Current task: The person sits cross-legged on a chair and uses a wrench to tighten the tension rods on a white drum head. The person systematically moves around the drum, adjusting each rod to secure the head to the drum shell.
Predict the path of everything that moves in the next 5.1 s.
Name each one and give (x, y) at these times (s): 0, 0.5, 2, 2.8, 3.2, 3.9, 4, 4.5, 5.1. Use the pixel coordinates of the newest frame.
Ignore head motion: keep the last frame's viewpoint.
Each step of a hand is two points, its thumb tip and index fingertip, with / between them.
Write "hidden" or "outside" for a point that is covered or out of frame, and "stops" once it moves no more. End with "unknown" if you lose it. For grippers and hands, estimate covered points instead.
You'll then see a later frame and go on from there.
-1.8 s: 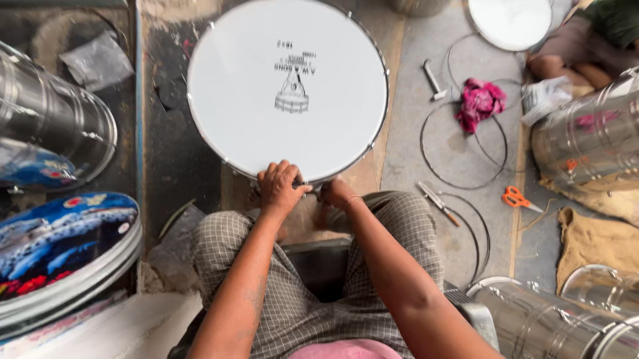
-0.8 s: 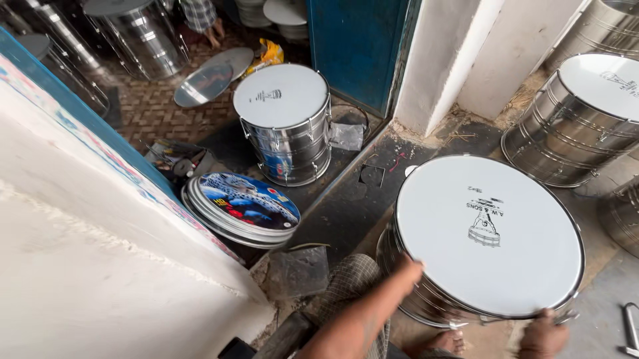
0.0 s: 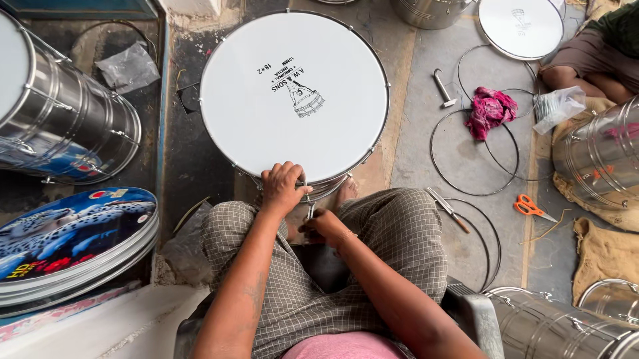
large steel drum with white head: (295, 102) (295, 97) (301, 92) (302, 97) (315, 91) (295, 95) stops
small metal wrench: (310, 212) (305, 200) (328, 184) hidden hidden hidden hidden (321, 197) hidden
left hand: (313, 190)/(300, 179) (314, 187)/(302, 176) (320, 184)/(308, 171) (323, 184)/(310, 173) (331, 179)/(319, 168) (317, 184)/(305, 172) (314, 182)/(302, 171) stops
right hand: (306, 221)/(305, 219) (288, 200)/(288, 194) (319, 191)/(322, 191) (302, 196)/(302, 191) (308, 191)/(305, 187) (298, 196)/(296, 193) (300, 200)/(300, 197) (327, 210)/(345, 182) (294, 186)/(295, 179)

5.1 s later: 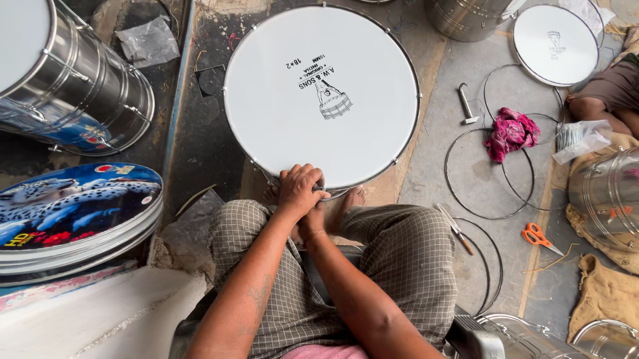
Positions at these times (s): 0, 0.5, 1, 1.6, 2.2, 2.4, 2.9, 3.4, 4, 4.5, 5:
small metal wrench: hidden hidden (324, 206) (319, 209) (333, 207) (333, 206) (342, 202) (352, 197) (341, 201) (332, 204) (318, 207)
right hand: (305, 194)/(307, 186) (303, 204)/(302, 198) (322, 220)/(318, 216) (304, 212)/(302, 207) (333, 206)/(334, 208) (327, 218)/(331, 218) (292, 202)/(296, 192) (352, 201)/(354, 197) (294, 204)/(298, 191) (337, 210)/(341, 200) (307, 209)/(306, 204)

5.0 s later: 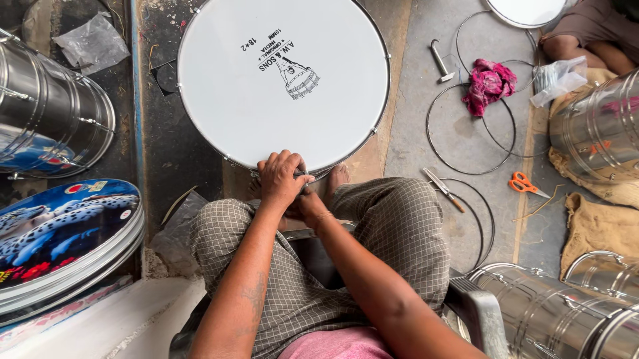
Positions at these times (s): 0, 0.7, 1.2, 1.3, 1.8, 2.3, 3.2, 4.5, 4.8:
small metal wrench: (304, 191) (317, 192) (317, 190) (317, 190) (318, 189) (304, 194) (323, 193) (315, 188) (343, 187)
left hand: (315, 180)/(300, 170) (316, 182)/(302, 170) (315, 181)/(301, 171) (317, 181)/(303, 171) (314, 184)/(301, 174) (316, 178)/(302, 167) (316, 178)/(302, 169) (316, 179)/(302, 169) (224, 132)/(206, 128)
right hand: (293, 196)/(292, 190) (314, 209)/(318, 203) (283, 197)/(282, 196) (289, 195)/(290, 193) (314, 196)/(318, 188) (297, 202)/(297, 196) (320, 203)/(321, 197) (321, 185)/(320, 185) (341, 183)/(338, 186)

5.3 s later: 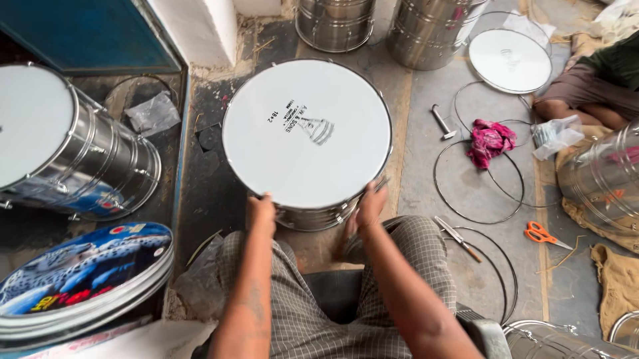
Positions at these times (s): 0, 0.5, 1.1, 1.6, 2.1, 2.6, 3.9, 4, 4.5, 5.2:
large steel drum with white head: (307, 140) (299, 130) stops
small metal wrench: (377, 187) (335, 220) (310, 213) (329, 218) (312, 229) (331, 218) (323, 226) (314, 230) (329, 212) (321, 220)
left hand: (270, 192)/(270, 200) (311, 209)/(292, 198) (304, 216)/(299, 199) (308, 216)/(300, 203) (317, 208)/(315, 200) stops
right hand: (371, 183)/(371, 184) (335, 227)/(331, 224) (314, 217)/(314, 220) (322, 226)/(322, 231) (305, 239)/(304, 234) (334, 232)/(330, 227) (321, 235)/(321, 242) (311, 239)/(308, 242) (337, 227)/(335, 220) (302, 219)/(300, 218)

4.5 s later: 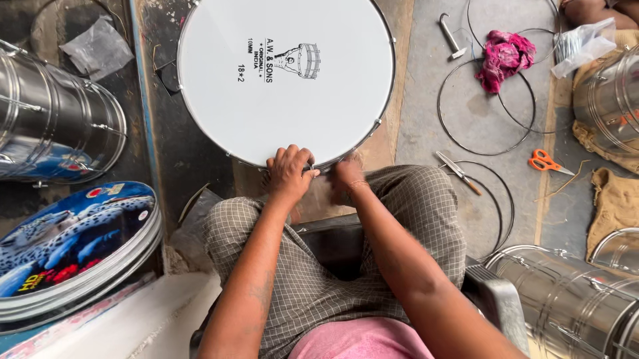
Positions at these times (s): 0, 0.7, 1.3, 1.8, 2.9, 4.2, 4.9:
small metal wrench: (329, 172) (320, 182) (311, 192) hidden (318, 190) (327, 177) (316, 188)
right hand: (338, 187)/(335, 180) (299, 182)/(296, 181) (302, 197)/(301, 192) (340, 175)/(347, 170) (320, 196)/(320, 196) (331, 187)/(332, 190) (309, 192)/(311, 192)

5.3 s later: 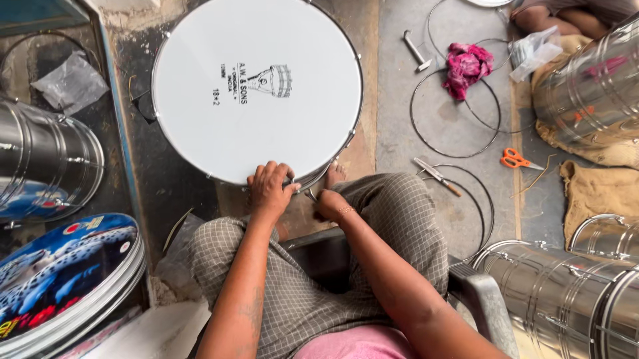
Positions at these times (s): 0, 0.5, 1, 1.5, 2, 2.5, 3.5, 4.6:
small metal wrench: (313, 197) (306, 204) (300, 210) (420, 106) (443, 110) (298, 208) (311, 199) (306, 203)
right hand: (316, 213)/(318, 208) (281, 192)/(272, 192) (308, 219)/(305, 218) (413, 111)/(411, 110) (445, 93)/(441, 93) (291, 218)/(293, 214) (309, 209)/(310, 209) (307, 213)/(309, 215)

